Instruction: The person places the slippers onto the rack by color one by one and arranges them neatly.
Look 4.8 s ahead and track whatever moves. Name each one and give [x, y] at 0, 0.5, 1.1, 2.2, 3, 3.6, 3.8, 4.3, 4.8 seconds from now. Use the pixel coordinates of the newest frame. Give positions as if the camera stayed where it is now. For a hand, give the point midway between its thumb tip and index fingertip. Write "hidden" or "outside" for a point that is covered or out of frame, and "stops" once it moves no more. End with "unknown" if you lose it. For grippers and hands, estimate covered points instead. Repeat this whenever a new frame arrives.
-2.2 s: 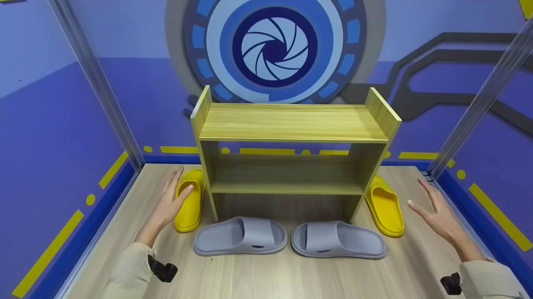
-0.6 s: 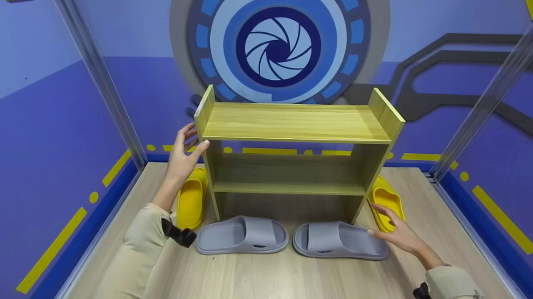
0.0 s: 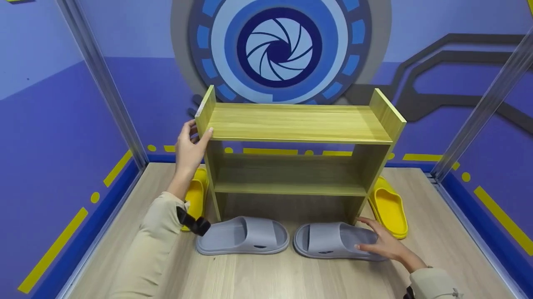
gray slipper: [340, 241] [340, 241] [340, 241] [338, 243] [339, 233] [341, 224] [341, 219] [343, 206] [344, 189]
right hand: [359, 233] [357, 240] [357, 244] [357, 249] [365, 239] [367, 229] [369, 225] [372, 212] [375, 196]

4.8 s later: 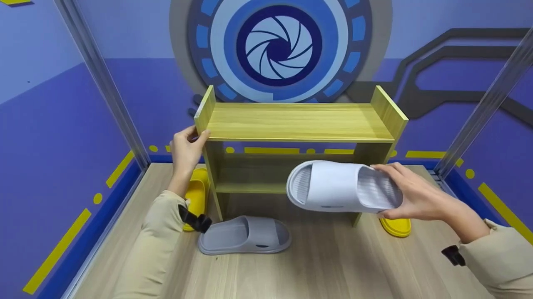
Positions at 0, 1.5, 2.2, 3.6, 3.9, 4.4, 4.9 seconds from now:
gray slipper: [346, 188] [334, 126] [339, 116] [332, 116] stops
right hand: [377, 195] [367, 141] [362, 133] [343, 138] [338, 136] [352, 133] [401, 132]

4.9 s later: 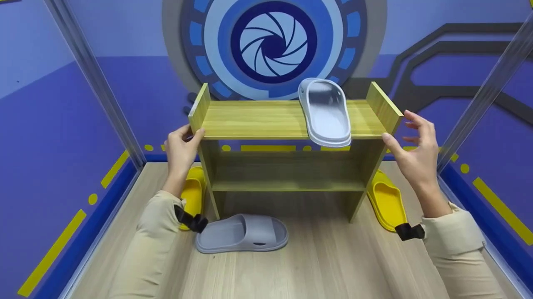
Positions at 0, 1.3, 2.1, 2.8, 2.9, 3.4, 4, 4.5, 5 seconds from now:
left hand: [205, 129] [205, 129] [203, 149] [227, 198] [233, 210] [231, 234] [224, 237] stops
right hand: [396, 128] [375, 162] stops

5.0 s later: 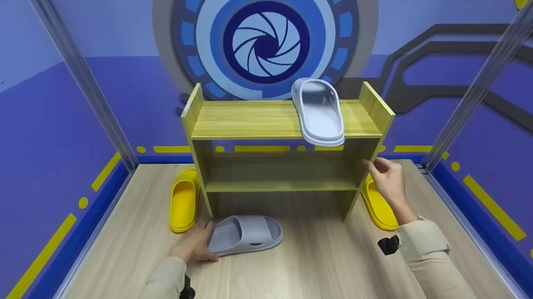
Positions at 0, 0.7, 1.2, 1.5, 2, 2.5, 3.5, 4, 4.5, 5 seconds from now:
gray slipper: [239, 236] [246, 232] [252, 228] [260, 225] [259, 213] [257, 204] [246, 170] [244, 154] [239, 140] [240, 126]
left hand: [220, 242] [224, 237] [228, 232] [234, 228] [232, 216] [229, 206] [214, 176] [209, 164] [210, 155] [218, 148]

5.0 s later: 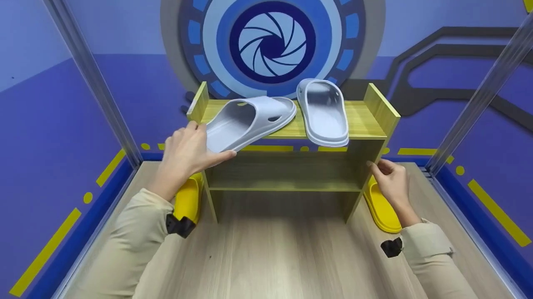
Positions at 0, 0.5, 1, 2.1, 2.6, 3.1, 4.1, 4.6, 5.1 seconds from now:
gray slipper: [245, 125] [243, 128] [245, 127] [265, 115] stops
left hand: [222, 147] [214, 147] [219, 153] [260, 140] [265, 138] [251, 143] [196, 170] [183, 177] [178, 193]

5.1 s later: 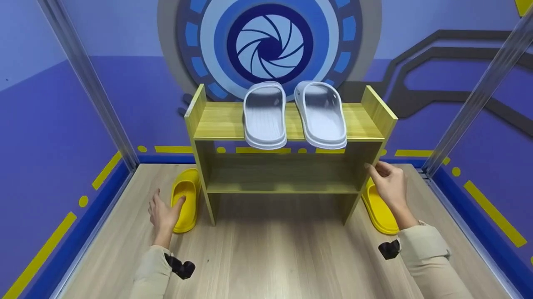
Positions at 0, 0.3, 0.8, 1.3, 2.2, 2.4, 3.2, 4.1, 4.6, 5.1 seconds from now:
yellow slipper: [186, 200] [186, 200] [186, 200] [185, 199] [185, 198] [186, 197] [185, 197] [177, 197] [167, 200] [158, 209]
left hand: [175, 196] [175, 204] [177, 217] [183, 221] [186, 221] [186, 221] [183, 215] [170, 215] [153, 216] [139, 221]

